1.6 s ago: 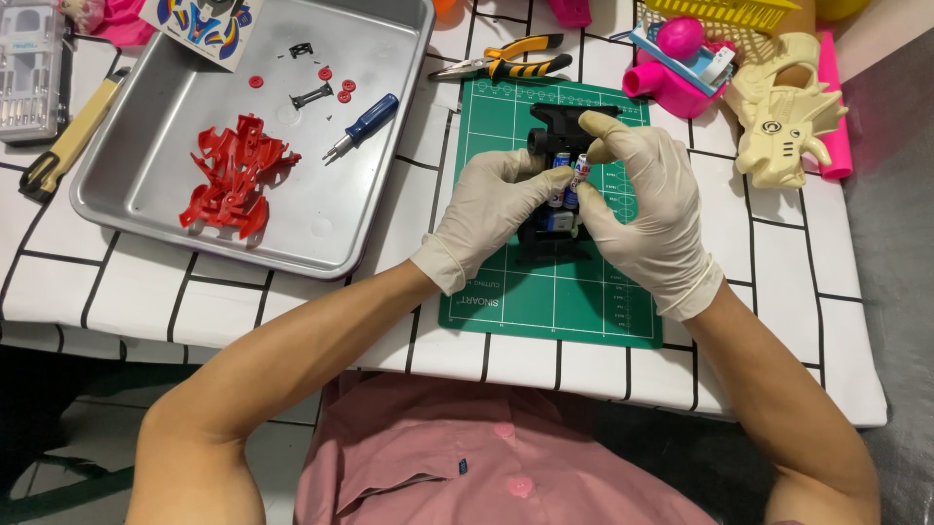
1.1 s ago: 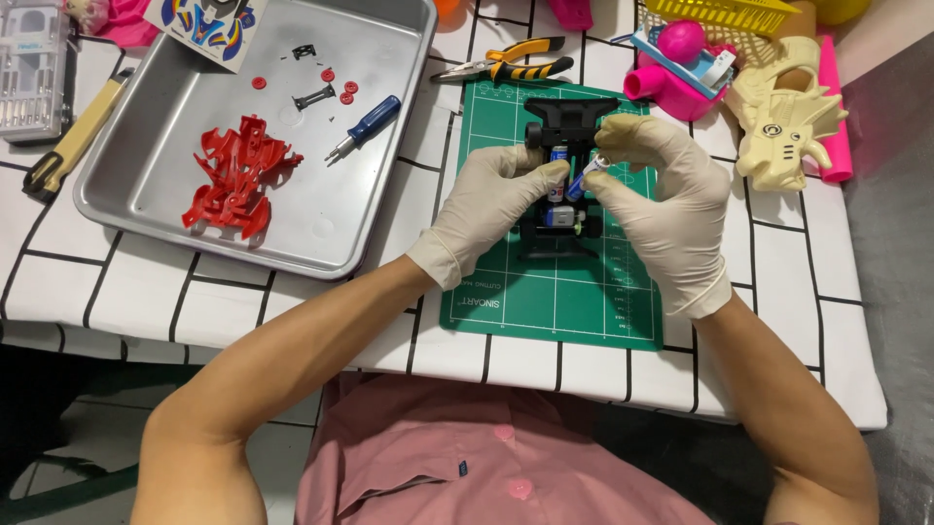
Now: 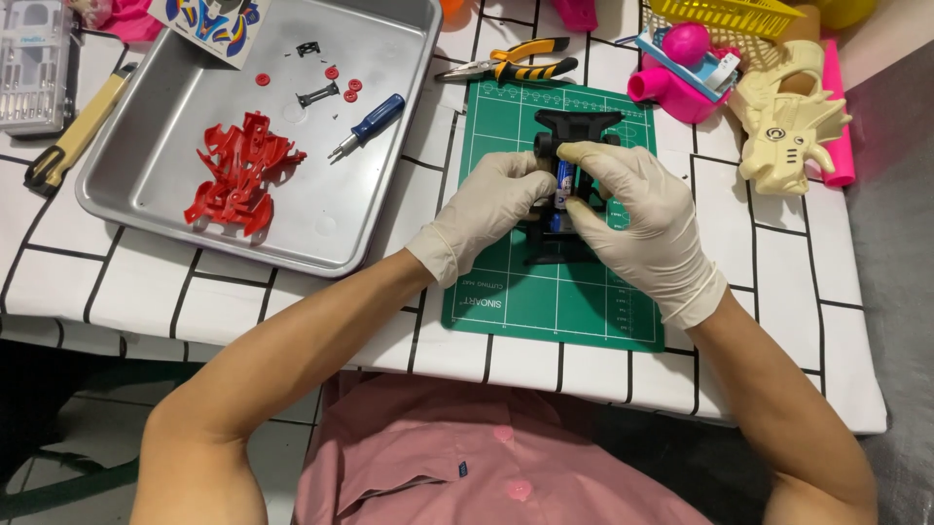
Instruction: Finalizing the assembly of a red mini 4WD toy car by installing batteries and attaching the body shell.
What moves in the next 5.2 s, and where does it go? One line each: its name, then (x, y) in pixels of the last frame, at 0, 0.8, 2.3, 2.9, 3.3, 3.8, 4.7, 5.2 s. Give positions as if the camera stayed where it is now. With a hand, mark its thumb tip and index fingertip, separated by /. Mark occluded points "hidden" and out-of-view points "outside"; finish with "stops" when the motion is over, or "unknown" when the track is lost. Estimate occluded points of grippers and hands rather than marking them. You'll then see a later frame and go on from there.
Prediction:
black toy car chassis: (566, 190) (569, 194) (571, 189) (566, 186) (561, 185) (560, 200) (553, 229) (564, 221)
blue and white AA battery: hidden (629, 198) (687, 171) (666, 139) (514, 24) hidden hidden hidden
blue and white AA battery: (563, 182) (572, 188) (678, 154) (662, 117) (487, 35) (380, 44) hidden hidden
black plastic battery clip: (318, 95) (318, 95) (318, 95) (318, 95) (318, 95) (318, 95) (315, 96) (349, 58)
left hand: (563, 187)/(574, 183) (561, 191)/(570, 193) (553, 186)/(557, 196) (540, 184)/(569, 185) (539, 184)/(563, 184) (540, 184)/(561, 167) (552, 173)/(519, 184) (544, 185)/(571, 186)
right hand: (563, 189)/(567, 149) (582, 187)/(579, 131) (691, 102)/(667, 99) (680, 160)/(658, 63) (463, 58)/(454, 18) (370, 29)/(390, 29) (348, 77)/(327, 81) (355, 49)/(328, 65)

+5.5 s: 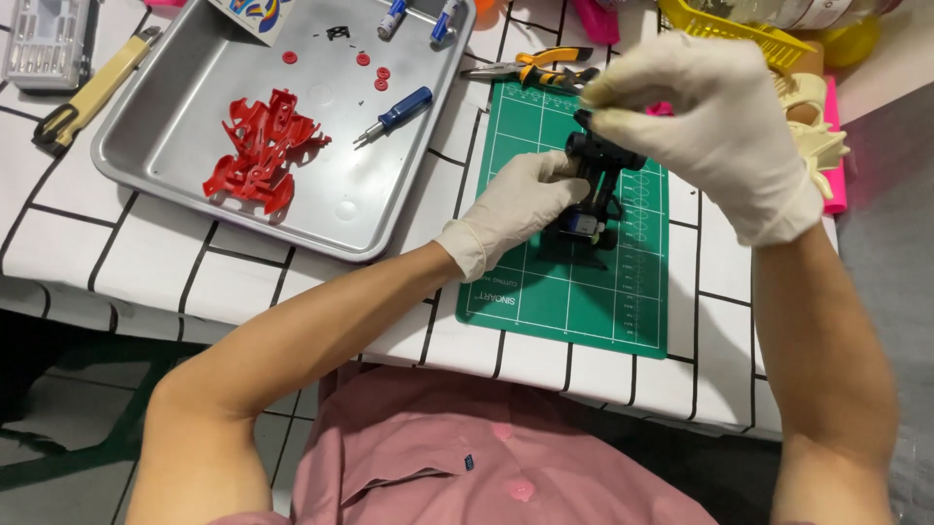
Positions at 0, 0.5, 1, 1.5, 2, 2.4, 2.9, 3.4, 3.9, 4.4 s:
black toy car chassis: (595, 190) (609, 192) (613, 196) stops
black plastic battery clip: (585, 120) (640, 194) (620, 194) (615, 198) (613, 200) (611, 199) (610, 200) (609, 199) (616, 198) (617, 197)
left hand: (583, 188)/(601, 186) (599, 209)/(616, 180) (617, 221)/(621, 182) (617, 225)/(623, 184) (613, 223)/(622, 187) (593, 217)/(605, 188) (594, 216)/(605, 188) (597, 218)/(606, 188) (628, 200)/(620, 181) (640, 195)/(625, 183)
right hand: (589, 114)/(586, 93) (647, 193)/(650, 178) (635, 190)/(636, 182) (631, 190)/(631, 183) (629, 194)/(630, 189) (636, 194)/(638, 189) (629, 193)/(632, 188) stops

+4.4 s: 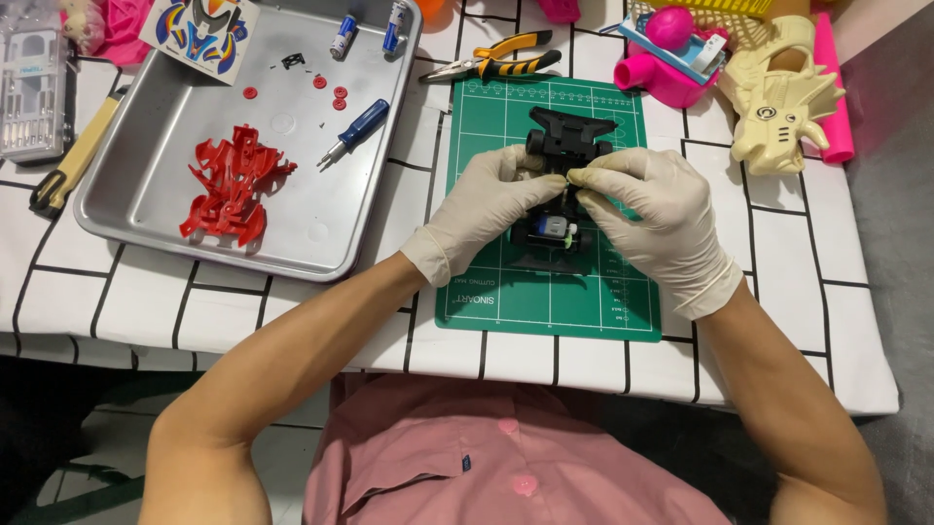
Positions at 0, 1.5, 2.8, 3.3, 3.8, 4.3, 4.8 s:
black toy car chassis: (562, 190) (554, 189) (550, 201) (550, 210) (566, 231) stops
red toy car body shell: (233, 185) (233, 185) (233, 185) (233, 185) (233, 185) (233, 185) (238, 165)
left hand: (587, 179)/(576, 168) (558, 173)/(549, 154) (530, 163)/(524, 145) (527, 182)/(525, 143) (553, 161)/(554, 131) (294, 185)/(259, 102) (268, 175)/(232, 103)
right hand: (579, 181)/(579, 176) (582, 193)/(583, 182) (578, 201)/(576, 187) (574, 206)/(572, 193) (573, 204)/(573, 188) (586, 197)/(585, 181) (590, 194)/(587, 179)

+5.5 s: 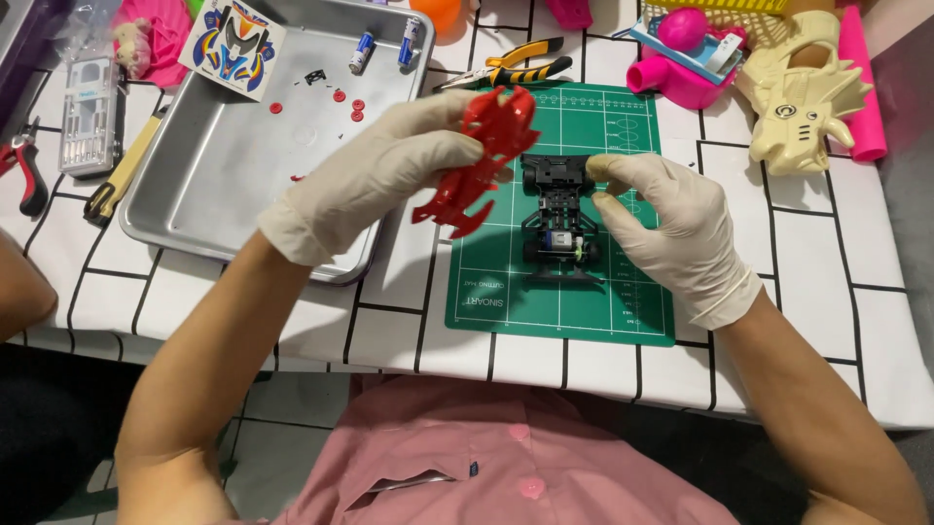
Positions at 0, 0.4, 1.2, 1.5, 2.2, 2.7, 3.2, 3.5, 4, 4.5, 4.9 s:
red toy car body shell: (482, 157) (584, 191) (577, 183) (613, 170) (612, 138) (583, 146) (566, 135) (558, 156) (545, 174) (581, 164) (585, 168)
red plastic spoiler piece: hidden hidden hidden (575, 189) (426, 168) (336, 156) stops
left hand: (485, 152)/(526, 117) (572, 169)/(594, 174) (572, 199)/(589, 190) (559, 187)/(577, 175) (331, 132)/(376, 107) (561, 183)/(554, 113) (515, 132)/(522, 122) (516, 128)/(530, 123) (509, 123)/(514, 110) (533, 150)/(532, 100) (553, 179)/(551, 148)
right hand: (599, 190)/(596, 162) (622, 187)/(618, 142) (589, 217)/(617, 146) (602, 208)/(633, 135) (613, 182)/(645, 123) (584, 203)/(633, 135) (644, 157)/(647, 132) (636, 180)/(620, 161) (608, 222)/(592, 196) (640, 199)/(630, 167) (640, 178)/(628, 158)

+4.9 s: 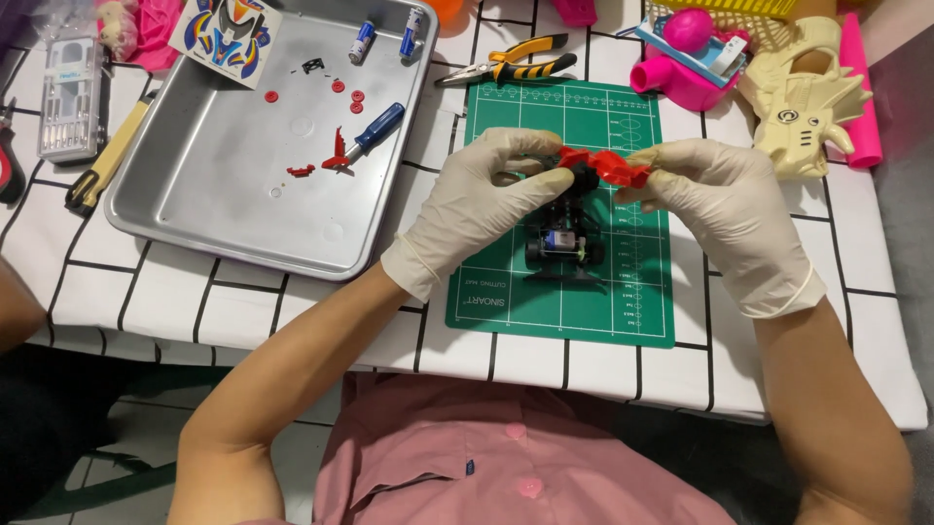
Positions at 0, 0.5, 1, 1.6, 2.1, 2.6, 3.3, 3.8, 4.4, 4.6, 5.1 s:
red toy car body shell: (603, 168) (589, 173) (570, 183) (570, 210) (566, 221) (565, 224) stops
left hand: (563, 177)/(559, 146) (560, 176)/(552, 163) (517, 123)/(526, 92) (554, 135)/(561, 130) (548, 173)/(567, 145) (543, 213)/(572, 146) (558, 202)/(575, 153) (559, 183)/(574, 156) (541, 186)/(575, 156) (563, 182)/(576, 157) (548, 176)/(573, 155)
right hand: (648, 179)/(635, 158) (630, 182)/(621, 163) (618, 209)/(605, 182) (611, 248)/(593, 211) (610, 273)/(595, 241) (605, 281)/(591, 247) (605, 271)/(593, 254) stops

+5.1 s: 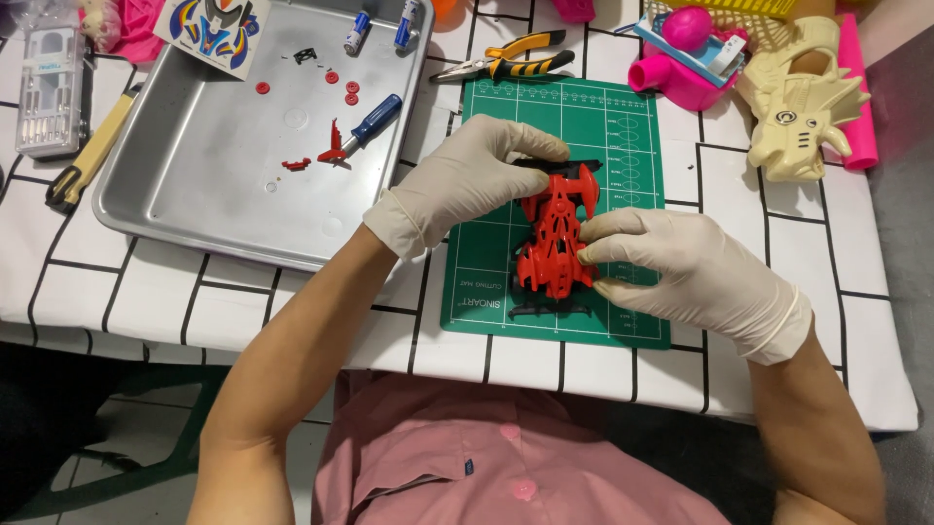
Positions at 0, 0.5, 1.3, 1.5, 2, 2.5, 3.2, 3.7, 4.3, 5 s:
black toy car chassis: (556, 239) (556, 240) (562, 219) (561, 216) (559, 214) (558, 221) (554, 220) (547, 204) stops
red toy car body shell: (556, 232) (556, 234) (562, 216) (561, 214) (559, 213) (556, 221) (553, 220) (547, 201) (550, 191) (548, 193)
left hand: (545, 180)/(571, 158) (550, 177)/(570, 160) (560, 208)/(586, 140) (563, 212)/(583, 138) (553, 180)/(582, 130) (546, 189)/(575, 143) (553, 181)/(578, 143) (536, 160)/(554, 127) stops
right hand: (598, 280)/(588, 264) (598, 284)/(589, 265) (590, 262)/(588, 244) (586, 257)/(586, 243) (587, 255)/(579, 241) (591, 263)/(580, 246) (581, 262)/(580, 242) (587, 251)/(577, 216) (585, 246)/(574, 216) (560, 252)/(573, 217)

